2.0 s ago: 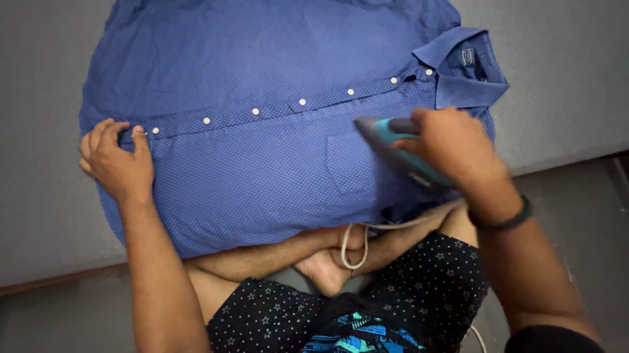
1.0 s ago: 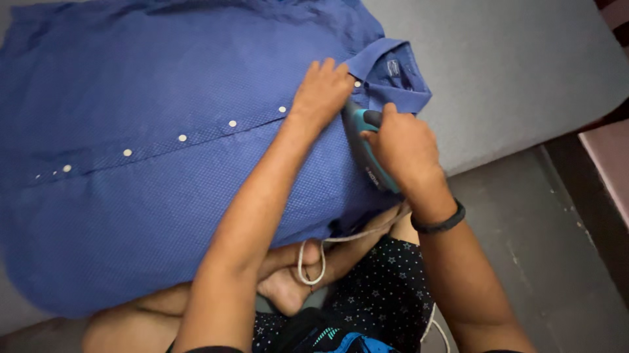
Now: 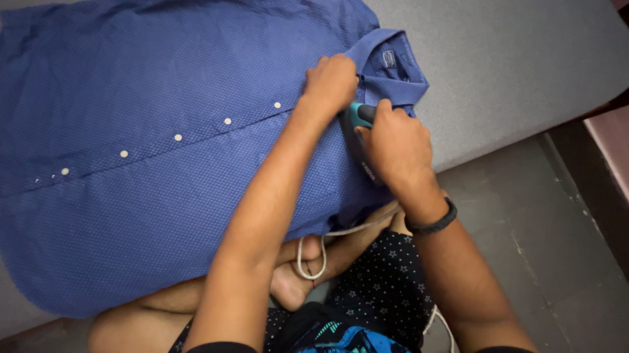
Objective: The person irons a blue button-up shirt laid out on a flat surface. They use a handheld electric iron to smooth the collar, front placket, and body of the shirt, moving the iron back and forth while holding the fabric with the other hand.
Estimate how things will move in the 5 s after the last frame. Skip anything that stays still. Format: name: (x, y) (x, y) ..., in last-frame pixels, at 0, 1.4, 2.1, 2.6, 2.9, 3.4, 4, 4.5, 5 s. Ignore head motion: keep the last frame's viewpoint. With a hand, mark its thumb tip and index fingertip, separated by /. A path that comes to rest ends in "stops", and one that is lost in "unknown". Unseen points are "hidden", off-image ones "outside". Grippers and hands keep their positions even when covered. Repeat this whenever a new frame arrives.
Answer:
teal and grey electric iron: (370, 142) (363, 135) (355, 112) (348, 107) (348, 114) (348, 109) (348, 107) (354, 133) (361, 149)
left hand: (355, 80)/(346, 76) (330, 95)/(343, 73) (327, 94)/(337, 57) (320, 78)/(329, 51) (321, 86)/(329, 58) (317, 79)/(327, 48) (317, 81)/(326, 45) (326, 87)/(337, 79) (337, 93)/(338, 85)
right hand: (358, 132)/(383, 120) (362, 122)/(380, 91) (352, 97)/(356, 82) (342, 89)/(350, 73) (343, 101)/(352, 83) (341, 91)/(353, 76) (339, 93)/(352, 73) (349, 118)/(363, 101) (354, 135)/(369, 119)

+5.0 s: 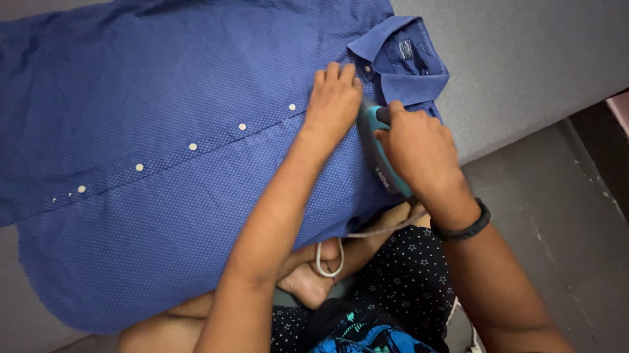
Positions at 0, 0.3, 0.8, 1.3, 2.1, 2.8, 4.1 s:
teal and grey electric iron: (385, 147) (385, 147) (384, 151) (385, 151) (382, 151) (380, 144) (364, 118)
left hand: (354, 92)/(354, 84) (360, 93)/(356, 93) (376, 88)/(371, 82) (373, 98)/(369, 81) (377, 89)/(373, 80) (253, 106)/(235, 79) (251, 111)/(230, 85)
right hand: (378, 134)/(392, 116) (377, 130)/(393, 118) (379, 131)/(394, 113) (377, 130)/(393, 114) (373, 132)/(390, 115) (376, 132)/(393, 117) (356, 102)/(374, 79)

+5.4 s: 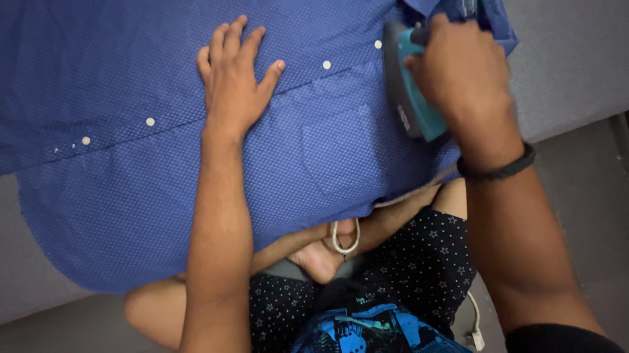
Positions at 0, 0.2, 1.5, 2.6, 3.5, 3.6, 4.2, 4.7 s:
teal and grey electric iron: (415, 82) (416, 78) (416, 73) (418, 68) (419, 79) (423, 85) (353, 69) (202, 73)
left hand: (282, 66)/(259, 32) (283, 66)/(260, 33) (282, 66)/(261, 34) (291, 71)/(268, 34) (301, 88)/(281, 48) (301, 87)/(281, 48) (148, 69)/(100, 45) (76, 75)/(16, 51)
right hand: (410, 58)/(435, 33) (410, 54)/(436, 30) (406, 51)/(424, 22) (412, 50)/(427, 24) (410, 58)/(430, 35) (415, 65)/(433, 43) (351, 62)/(367, 36) (198, 79)/(191, 42)

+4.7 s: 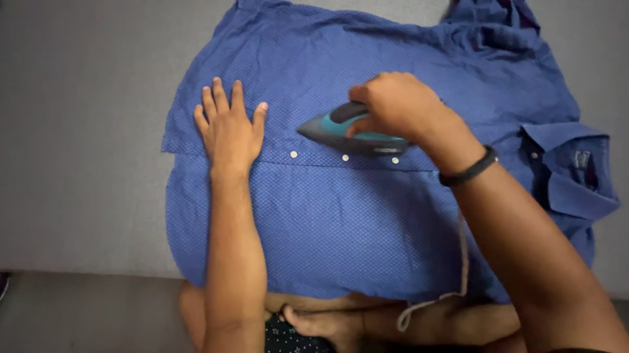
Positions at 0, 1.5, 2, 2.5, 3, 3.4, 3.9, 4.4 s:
teal and grey electric iron: (356, 130) (295, 32) (306, 128) (379, 62) (418, 64) (430, 130) (394, 123) (390, 94)
left hand: (263, 106)/(234, 82) (254, 104)/(220, 81) (246, 98)/(222, 81) (264, 106)/(218, 80) (266, 106)/(219, 80) (265, 108)/(220, 82) stops
right hand: (352, 135)/(358, 106) (273, 25)/outside (298, 138)/(296, 107) (363, 59)/(373, 33) (410, 65)/(422, 33) (432, 138)/(438, 113) (395, 131)/(403, 104) (384, 99)/(388, 71)

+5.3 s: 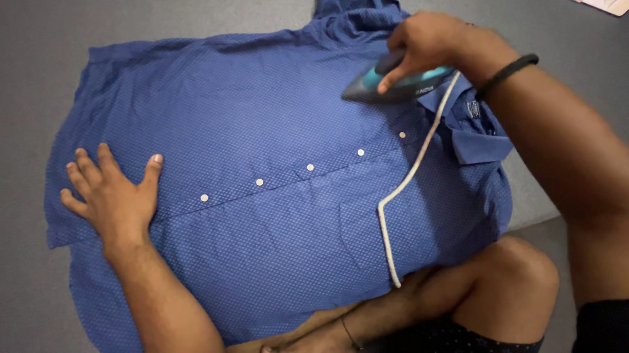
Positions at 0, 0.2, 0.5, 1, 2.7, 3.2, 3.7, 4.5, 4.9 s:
teal and grey electric iron: (395, 80) (389, 100) (387, 107) (386, 117) hidden (377, 77) (346, 70) (303, 150) (290, 170)
right hand: (388, 92)/(402, 56) (384, 113)/(400, 74) (392, 125)/(404, 85) (381, 129)/(405, 91) unknown

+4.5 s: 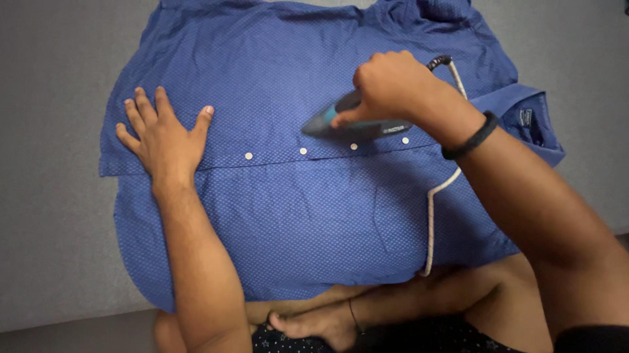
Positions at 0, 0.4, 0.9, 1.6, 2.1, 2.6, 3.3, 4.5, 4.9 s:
teal and grey electric iron: (356, 119) (340, 136) (343, 184) (344, 180) (333, 197) (291, 209) (301, 242) (342, 174) (341, 203)
left hand: (210, 109)/(157, 90) (210, 108)/(154, 88) (214, 106)/(160, 86) (208, 103)/(179, 92) (202, 104)/(189, 101) (203, 104)/(190, 102) (199, 103)/(191, 104) (307, 140)/(273, 114) (298, 139)/(269, 112)
right hand: (340, 124)/(370, 93) (314, 104)/(319, 101) (330, 146)/(339, 148) (328, 149)/(339, 144) (327, 198)/(324, 148) (277, 191)/(279, 153) (288, 236)/(291, 191) (334, 156)/(334, 123) (336, 194)/(341, 145)

